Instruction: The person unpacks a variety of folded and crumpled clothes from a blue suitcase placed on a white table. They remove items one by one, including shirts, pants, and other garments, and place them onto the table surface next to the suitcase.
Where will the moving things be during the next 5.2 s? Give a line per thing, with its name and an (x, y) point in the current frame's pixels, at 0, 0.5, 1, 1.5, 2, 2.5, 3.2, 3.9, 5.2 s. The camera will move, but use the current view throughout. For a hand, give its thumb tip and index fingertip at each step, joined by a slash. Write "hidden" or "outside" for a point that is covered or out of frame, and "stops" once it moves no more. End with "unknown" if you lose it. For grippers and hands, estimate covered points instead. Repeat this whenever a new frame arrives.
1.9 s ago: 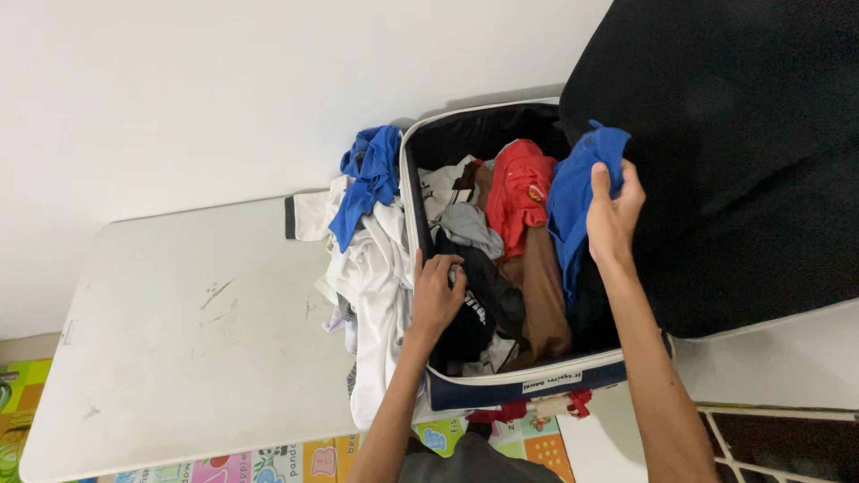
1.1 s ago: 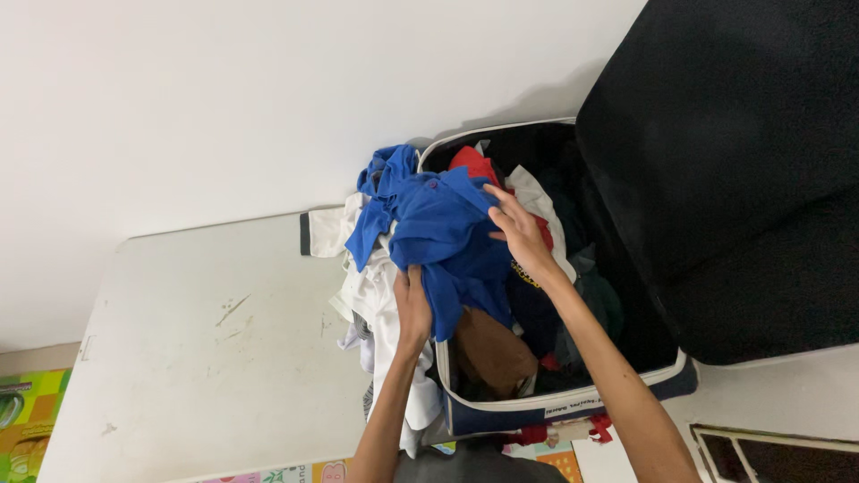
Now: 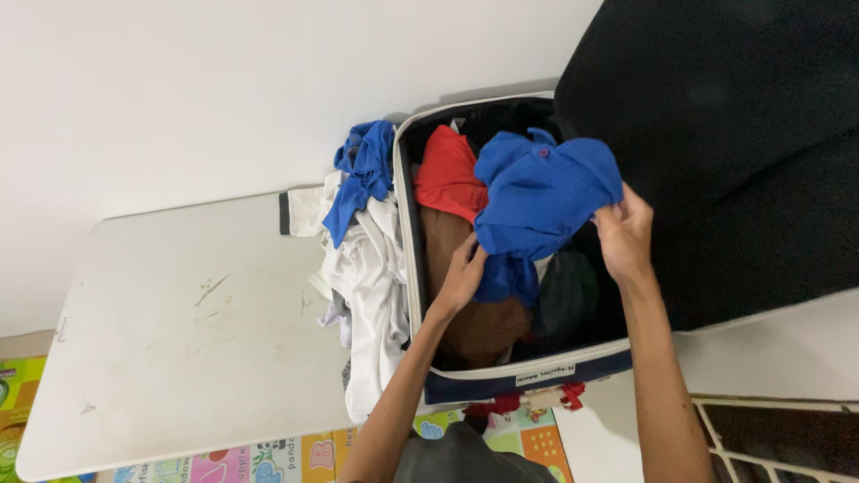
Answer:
blue polo shirt: (537, 201) (499, 238) (424, 238) (369, 234) (330, 235) (312, 206) (362, 229) (383, 249) (364, 244)
left hand: (488, 240)/(492, 225) (479, 266)/(472, 224) (372, 257)/(370, 230) (282, 241)/(310, 210) (241, 212)/(278, 187) (212, 165)/(261, 139) (368, 239)/(356, 239) (378, 228)/(362, 192) (360, 306)/(363, 300)
right hand: (591, 191)/(586, 174) (533, 240)/(526, 214) (471, 288)/(479, 242) (499, 241)/(506, 227) (403, 285)/(411, 262) (368, 260)/(373, 232) (376, 235)/(383, 208) (393, 238)/(398, 195) (410, 271)/(397, 255)

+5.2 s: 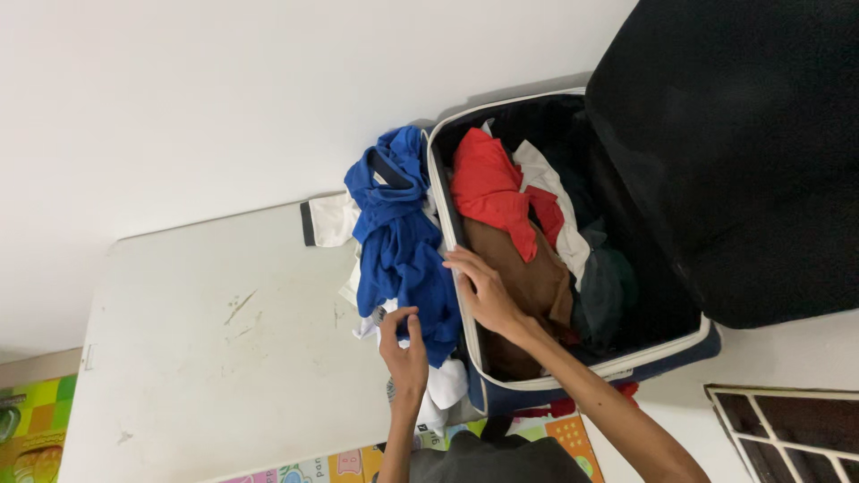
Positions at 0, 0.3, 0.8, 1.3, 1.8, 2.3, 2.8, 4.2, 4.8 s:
red garment: (494, 188) (494, 188) (494, 188) (577, 183) (602, 228) stops
brown garment: (523, 282) (523, 282) (523, 282) (559, 288) (584, 312) (588, 320) stops
cream shirt with dark stripes: hidden hidden hidden (484, 193) (484, 193) (484, 193) (473, 198) (530, 175) (527, 216)
light gray garment: hidden hidden hidden hidden (537, 227) (508, 221) (527, 229) stops
dark navy garment with white lettering: hidden hidden hidden hidden (490, 271) (515, 305) (516, 308) (518, 253) (541, 314)
left hand: (412, 317)/(414, 311) (489, 276)/(487, 270) (505, 262)/(502, 254) (541, 264)/(535, 254) (569, 302)/(570, 286) (504, 275)/(497, 265) (509, 267)/(506, 258) (468, 114)/(474, 120) (520, 259)/(500, 228)
right hand: (458, 278)/(444, 263) (523, 245)/(528, 225) (520, 239)/(522, 214) (657, 192)/(645, 194) (559, 230)/(570, 200) (482, 221)/(477, 205) (465, 214)/(470, 213) (540, 279)/(537, 216) (534, 271)/(520, 229)

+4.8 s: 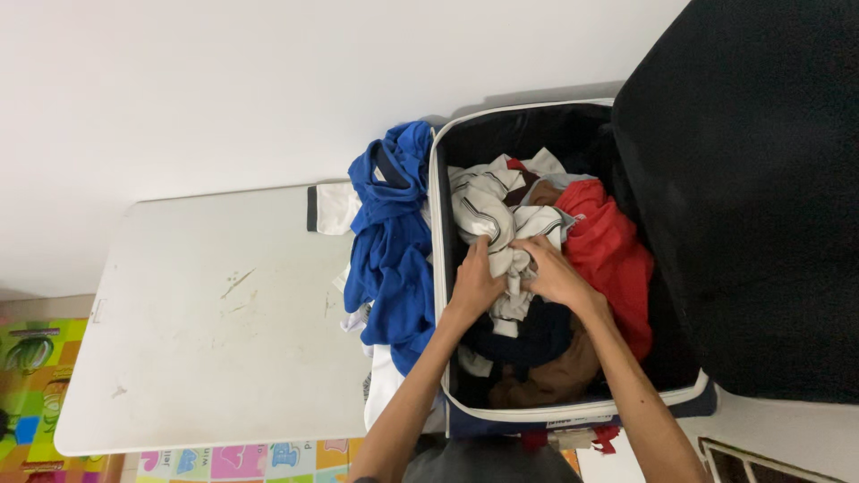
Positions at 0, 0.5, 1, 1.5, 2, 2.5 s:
cream shirt with dark stripes: (505, 235) (526, 261) (498, 220) (293, 226) (280, 170) (346, 163)
left hand: (505, 275)/(488, 239) (545, 235)/(523, 197) (439, 221)/(408, 179) (289, 186)/(263, 140) (266, 162)/(233, 117) (367, 215)/(342, 182)
right hand: (518, 289)/(511, 243) (546, 268)/(549, 238) (623, 172)/(591, 149) (394, 234)/(414, 170) (390, 163)/(394, 156) (398, 198)/(370, 158)

